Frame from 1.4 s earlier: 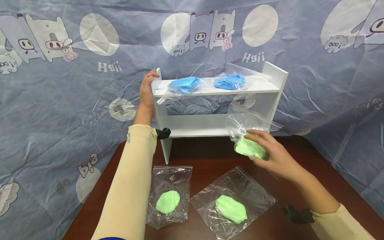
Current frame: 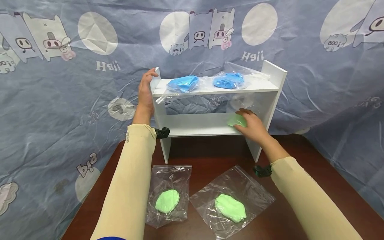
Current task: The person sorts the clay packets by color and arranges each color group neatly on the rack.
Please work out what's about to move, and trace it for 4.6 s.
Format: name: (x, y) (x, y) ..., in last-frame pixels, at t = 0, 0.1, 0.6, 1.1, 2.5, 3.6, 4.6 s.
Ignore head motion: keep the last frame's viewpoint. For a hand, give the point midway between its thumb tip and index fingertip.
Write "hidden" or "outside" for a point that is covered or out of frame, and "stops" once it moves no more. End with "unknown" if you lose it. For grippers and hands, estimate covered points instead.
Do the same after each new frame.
right hand: (240, 119) (241, 120) (241, 118) (241, 117) (245, 127) (246, 150) (238, 186)

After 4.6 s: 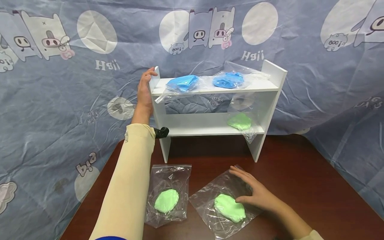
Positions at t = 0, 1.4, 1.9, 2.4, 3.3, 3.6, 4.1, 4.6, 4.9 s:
bagged green clay: (230, 208) (229, 208) (230, 204) (230, 198) (233, 174) (234, 163) (236, 144) (235, 122) (232, 113)
right hand: (238, 186) (233, 210) (235, 205) (236, 199) (238, 175) (239, 163) (241, 145) (239, 123) (236, 113)

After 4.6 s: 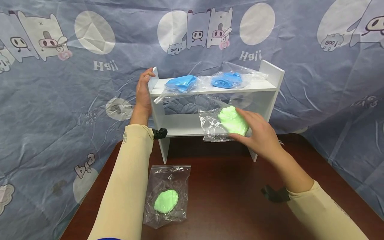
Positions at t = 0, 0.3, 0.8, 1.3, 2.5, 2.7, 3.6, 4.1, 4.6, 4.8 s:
bagged green clay: (233, 121) (231, 113) (226, 106) (219, 118) (214, 121) stops
right hand: (237, 122) (234, 113) (229, 107) (223, 117) (223, 117) (229, 113) (286, 56) (282, 64) (280, 69) (281, 68)

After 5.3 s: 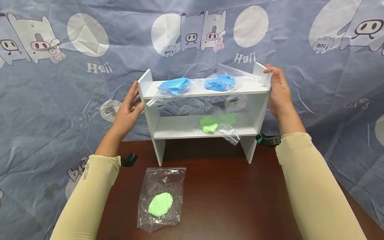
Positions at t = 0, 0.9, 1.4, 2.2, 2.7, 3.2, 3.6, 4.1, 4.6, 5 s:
bagged green clay: (160, 204) (160, 204) (160, 204) (161, 206) (160, 206) (159, 205) (159, 200) (161, 186) (168, 168) (175, 146)
left hand: (146, 93) (149, 156) (160, 184) (164, 207) (167, 208) (165, 207) (162, 202) (163, 189) (168, 172) (176, 150)

